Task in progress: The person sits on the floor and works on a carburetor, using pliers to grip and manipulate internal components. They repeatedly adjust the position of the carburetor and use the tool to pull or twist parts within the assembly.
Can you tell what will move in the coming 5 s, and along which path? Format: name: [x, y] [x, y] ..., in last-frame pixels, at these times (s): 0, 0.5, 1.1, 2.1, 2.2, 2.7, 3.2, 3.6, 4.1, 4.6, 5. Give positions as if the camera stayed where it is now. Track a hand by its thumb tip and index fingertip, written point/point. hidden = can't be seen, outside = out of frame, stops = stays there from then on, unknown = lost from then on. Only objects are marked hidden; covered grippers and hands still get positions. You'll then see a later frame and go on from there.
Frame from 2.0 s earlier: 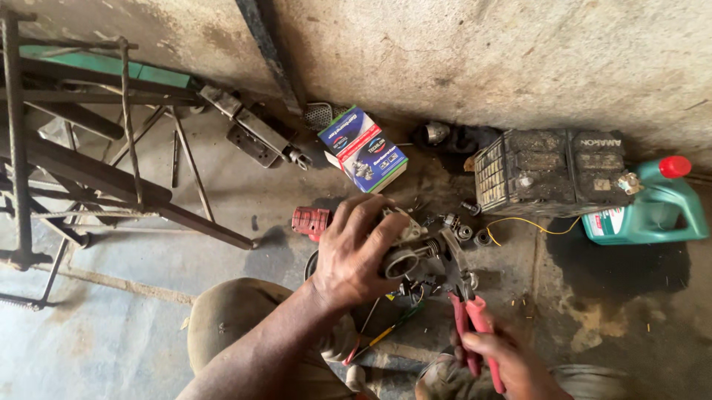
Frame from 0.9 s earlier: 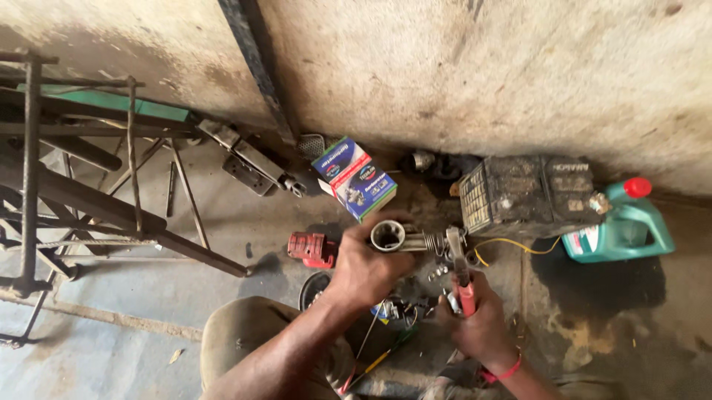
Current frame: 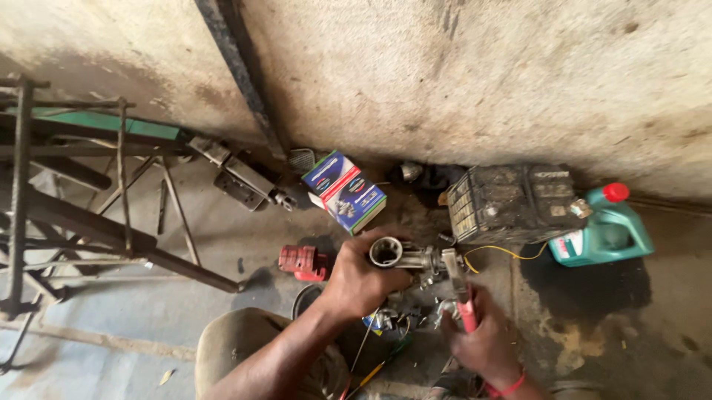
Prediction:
silver metal carburetor: [398, 254] [395, 242] [393, 239] [389, 239] [391, 240] [391, 256] [390, 248] [389, 269] [388, 250] [395, 260] [381, 247]
red-handled pliers: [462, 296] [461, 286] [447, 300] [449, 290] [459, 283] [448, 300] [459, 294] [464, 307] [452, 294] [465, 301] [440, 297]
left hand: [412, 280]/[415, 241] [399, 256]/[400, 217] [388, 254]/[404, 229] [386, 255]/[395, 216] [402, 256]/[401, 216] [401, 262]/[390, 227] [401, 271]/[403, 229] [395, 293]/[408, 258] [388, 252]/[394, 222] [406, 285]/[409, 251] [384, 254]/[392, 225]
right hand: [441, 309]/[456, 284] [441, 327]/[452, 297] [429, 368]/[428, 315] [430, 351]/[436, 307] [440, 325]/[452, 295] [424, 349]/[436, 306] [448, 313]/[465, 285] [462, 309]/[472, 291] [439, 339]/[452, 305] [459, 310]/[473, 283] [430, 366]/[431, 320]

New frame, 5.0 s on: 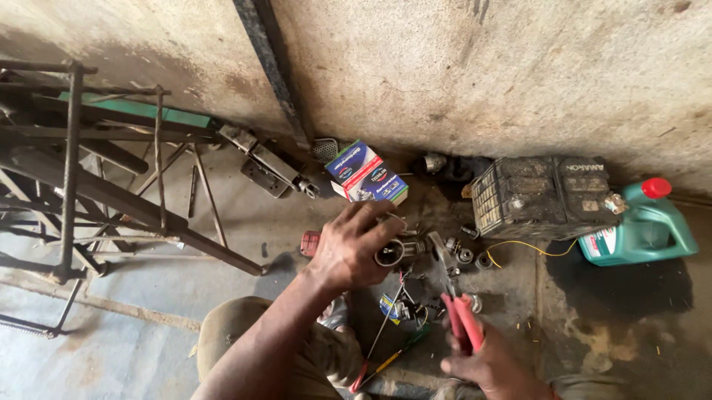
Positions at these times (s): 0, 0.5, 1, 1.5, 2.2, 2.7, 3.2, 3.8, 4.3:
silver metal carburetor: [393, 243] [415, 287] [409, 270] [394, 263] [402, 244] [414, 252] [382, 240] [392, 231] [394, 232]
red-handled pliers: [453, 297] [503, 321] [474, 327] [472, 320] [464, 311] [499, 298] [464, 290] [466, 296] [462, 298]
left hand: [396, 251]/[403, 222] [416, 321]/[442, 285] [411, 295]/[423, 251] [407, 276]/[413, 255] [412, 262]/[400, 207] [437, 279]/[427, 226] [407, 252]/[382, 207] [407, 235]/[376, 204] [426, 253]/[374, 212]
right hand: [441, 366]/[443, 319] [505, 302]/[532, 291] [435, 366]/[453, 330] [449, 385]/[447, 323] [449, 380]/[453, 343] [487, 293]/[501, 281] [450, 309]/[465, 282] [450, 335]/[461, 300] [436, 328]/[446, 307]

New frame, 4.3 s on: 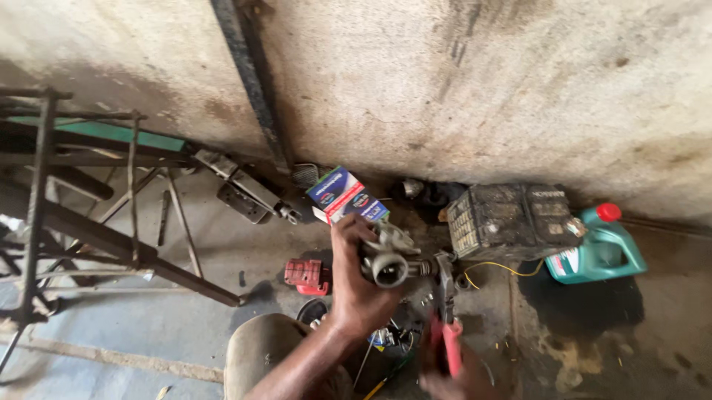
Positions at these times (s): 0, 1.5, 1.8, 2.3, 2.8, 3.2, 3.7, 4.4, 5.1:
silver metal carburetor: [389, 257] [406, 260] [405, 260] [404, 258] [399, 264] [401, 263] [413, 265] [416, 275] [412, 274]
red-handled pliers: [447, 320] [458, 322] [472, 292] [472, 298] [449, 318] [460, 307] [478, 297] [480, 309] [480, 304]
left hand: [420, 277]/[371, 237] [434, 275]/[386, 231] [424, 281]/[401, 242] [424, 285]/[393, 243] [417, 283]/[379, 248] [425, 281]/[391, 241] [432, 288]/[413, 244] [430, 298]/[411, 253] [422, 301]/[407, 257]
right hand: [424, 352]/[432, 330] [445, 367]/[451, 325] [458, 298]/[472, 273] [461, 309]/[476, 295] [433, 367]/[441, 335] [442, 324]/[452, 302] [465, 301]/[478, 291] [470, 311]/[480, 295] [464, 306]/[481, 288]

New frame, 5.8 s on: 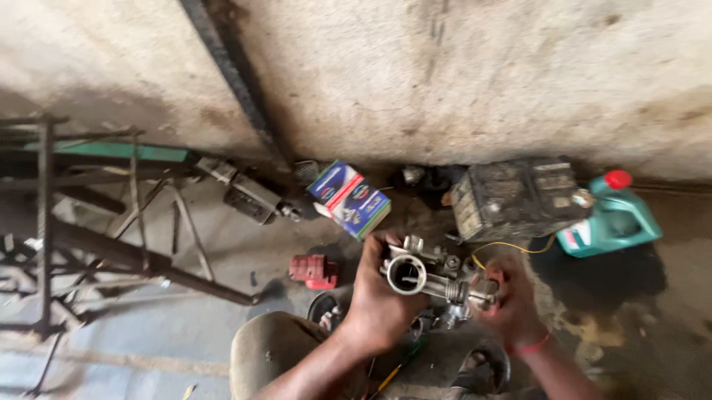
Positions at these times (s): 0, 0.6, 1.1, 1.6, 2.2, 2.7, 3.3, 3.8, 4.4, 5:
silver metal carburetor: [414, 272] [409, 257] [409, 257] [410, 270] [429, 289] [401, 274] [399, 251] [418, 259] [432, 285] [415, 254]
red-handled pliers: [486, 292] [477, 299] [468, 308] [484, 292] [479, 325] [459, 329] [457, 322] [483, 304] [471, 330] [470, 312]
left hand: [429, 295]/[405, 249] [412, 263]/[387, 238] [418, 275]/[392, 242] [424, 295]/[405, 254] [447, 309]/[407, 262] [410, 284]/[398, 259] [408, 262]/[389, 229] [437, 278]/[410, 243] [453, 311]/[410, 265] [429, 269]/[395, 236]
right hand: [472, 299]/[483, 281] [452, 336]/[452, 301] [449, 348]/[450, 310] [470, 296]/[485, 274] [450, 332]/[453, 316] [481, 391]/[451, 335] [454, 395]/[438, 341] [465, 321]/[478, 302] [436, 338]/[443, 328] [448, 381]/[448, 324]

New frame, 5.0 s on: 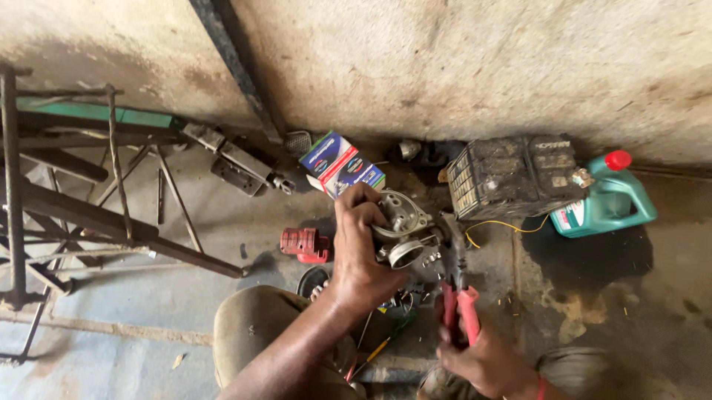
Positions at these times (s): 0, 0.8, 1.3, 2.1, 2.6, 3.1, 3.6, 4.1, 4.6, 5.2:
silver metal carburetor: [404, 231] [456, 302] [406, 252] [434, 274] [400, 247] [395, 242] [422, 296] [411, 269] [389, 250] [405, 277]
red-handled pliers: [459, 289] [510, 306] [446, 311] [501, 296] [450, 305] [460, 296] [512, 324] [445, 322] [444, 311] [495, 303]
left hand: [418, 246]/[382, 212] [472, 328]/[451, 267] [407, 274]/[393, 237] [455, 296]/[422, 240] [416, 266]/[384, 230] [409, 251]/[377, 217] [413, 325]/[437, 278] [419, 291]/[412, 233] [384, 275]/[390, 214] [414, 304]/[425, 254]
right hand: [438, 357]/[437, 302] [501, 256]/[520, 249] [433, 356]/[424, 323] [485, 285]/[505, 258] [458, 380]/[425, 312] [450, 363]/[443, 319] [525, 284]/[546, 282] [429, 365]/[420, 334] [449, 364]/[429, 326] [482, 287]/[499, 277]

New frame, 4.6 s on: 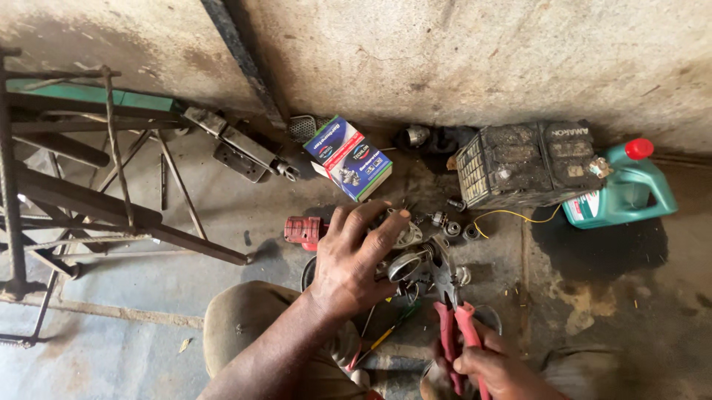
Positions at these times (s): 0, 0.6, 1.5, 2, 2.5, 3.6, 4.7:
silver metal carburetor: [402, 249] [418, 277] [403, 257] [400, 240] [404, 244] [426, 253] [414, 253]
red-handled pliers: [454, 309] [509, 305] [444, 309] [449, 297] [473, 282] [481, 276] [457, 289]
left hand: [394, 273]/[405, 211] [426, 307]/[439, 253] [402, 254]/[412, 241] [394, 266]/[398, 203] [413, 255]/[396, 201] [437, 266]/[413, 210] [415, 270]/[399, 213]
right hand: [457, 364]/[438, 323] [497, 288]/[516, 279] [434, 347]/[430, 310] [428, 365]/[426, 303] [444, 299]/[460, 290] [446, 282]/[465, 274] [420, 326]/[439, 314]

